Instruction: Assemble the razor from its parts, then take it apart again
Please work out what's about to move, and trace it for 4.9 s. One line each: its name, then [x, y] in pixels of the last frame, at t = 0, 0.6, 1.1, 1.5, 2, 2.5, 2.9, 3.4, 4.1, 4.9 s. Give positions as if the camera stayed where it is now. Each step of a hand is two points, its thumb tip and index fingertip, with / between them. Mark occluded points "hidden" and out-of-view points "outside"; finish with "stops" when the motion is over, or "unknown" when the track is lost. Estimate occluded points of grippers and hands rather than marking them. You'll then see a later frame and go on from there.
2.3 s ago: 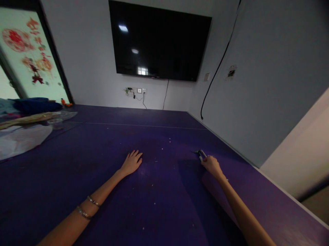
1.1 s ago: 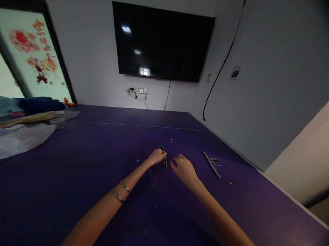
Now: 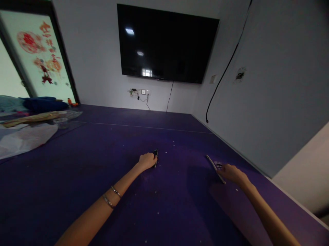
white toothbrush: [216, 169] [204, 165] [168, 162] [166, 162] stops
pack of razor blade cartridges: [218, 165] [218, 165] [218, 165] [218, 165] [218, 165] [221, 166] [222, 166] [184, 158] [173, 157] [173, 158]
right hand: [217, 170]/[222, 175] [203, 167]/[206, 173] [168, 164]/[170, 167] [166, 163]/[168, 166] [189, 156]/[189, 157] [218, 167]/[218, 161] [218, 167]/[219, 161] [181, 160]/[184, 152] [172, 159]/[174, 153] [163, 164]/[166, 167]

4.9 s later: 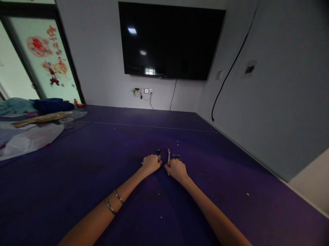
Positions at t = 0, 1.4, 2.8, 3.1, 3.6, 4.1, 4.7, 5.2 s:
left hand: [160, 161]/[158, 163] [153, 152]/[152, 158] [151, 150]/[150, 155] [144, 150]/[143, 147] [144, 151]/[143, 147] [143, 151]/[143, 147] [143, 151]/[143, 147] [153, 152]/[152, 152]
right hand: [167, 164]/[169, 167] [178, 162]/[176, 153] [183, 156]/[182, 151] [191, 157]/[189, 154] stops

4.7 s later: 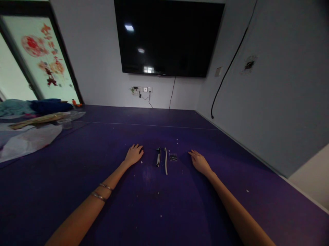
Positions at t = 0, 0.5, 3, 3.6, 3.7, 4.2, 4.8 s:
grey and black razor handle: [158, 158] [158, 158] [145, 149] [150, 146] [151, 145] [156, 146] [158, 147]
left hand: [143, 150]/[142, 146] [153, 151]/[151, 151] [151, 143]/[149, 147] [152, 140]/[156, 142] [154, 140]/[157, 141] [160, 141]/[159, 142] [161, 143]/[160, 143]
right hand: [192, 157]/[188, 152] [192, 156]/[188, 152] [192, 157]/[188, 152] [192, 156]/[188, 152] [192, 156]/[188, 152] [191, 152]/[190, 152] [164, 160]/[168, 161]

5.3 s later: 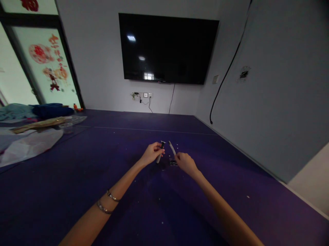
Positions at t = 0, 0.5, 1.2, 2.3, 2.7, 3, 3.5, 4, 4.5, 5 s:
white toothbrush: [174, 152] [181, 144] [181, 145] [178, 148] [177, 149] [177, 150] [181, 146] [180, 148] [181, 149] [184, 148]
left hand: [165, 150]/[163, 149] [167, 151]/[163, 149] [170, 154]/[166, 152] stops
right hand: [176, 156]/[176, 159] [190, 148]/[184, 145] [190, 148]/[185, 145] [189, 151]/[184, 147] [188, 151]/[184, 148] [188, 151]/[183, 148] [190, 150]/[185, 147] stops

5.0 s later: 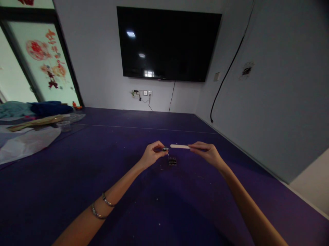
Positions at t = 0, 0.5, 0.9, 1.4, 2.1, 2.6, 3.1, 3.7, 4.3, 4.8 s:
white toothbrush: [183, 147] [179, 150] [181, 149] [184, 147] [182, 146] [179, 148] [179, 147] [176, 148] [181, 145] [183, 135]
left hand: [168, 153]/[165, 151] [169, 153]/[164, 150] [169, 153]/[165, 151] [169, 153]/[165, 151] [170, 154]/[166, 151] [171, 154]/[166, 152] [171, 155]/[166, 152] [171, 155]/[167, 152] [171, 155]/[166, 153] [165, 146]/[161, 147]
right hand: [190, 150]/[187, 147] [189, 152]/[185, 148] [190, 152]/[186, 148] [190, 151]/[186, 147] [189, 151]/[186, 147] [189, 151]/[185, 147] [188, 150]/[184, 147] [187, 150]/[182, 147] [190, 148]/[186, 145] [188, 144]/[185, 138]

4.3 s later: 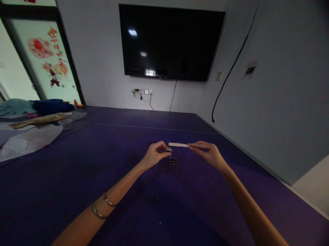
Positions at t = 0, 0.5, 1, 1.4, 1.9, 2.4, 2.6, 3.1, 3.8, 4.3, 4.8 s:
grey and black razor handle: [168, 150] [161, 152] [158, 145] [159, 145] [161, 146] stops
white toothbrush: [182, 145] [184, 135] [175, 146] [171, 152] [172, 161] [174, 163] [174, 162] [172, 165] [170, 163] [175, 160] [175, 157]
left hand: [172, 154]/[167, 152] [166, 146]/[162, 147] [158, 142]/[162, 145] [160, 143]/[162, 148] [159, 145]/[162, 152] stops
right hand: [192, 149]/[187, 145] [189, 144]/[186, 138] [176, 153]/[175, 147] [171, 159]/[167, 157] [174, 167]/[168, 164] [176, 168]/[170, 166] [176, 169]/[170, 167] [175, 170]/[169, 168] [173, 170]/[168, 168] [175, 167]/[171, 165] [174, 168]/[170, 165]

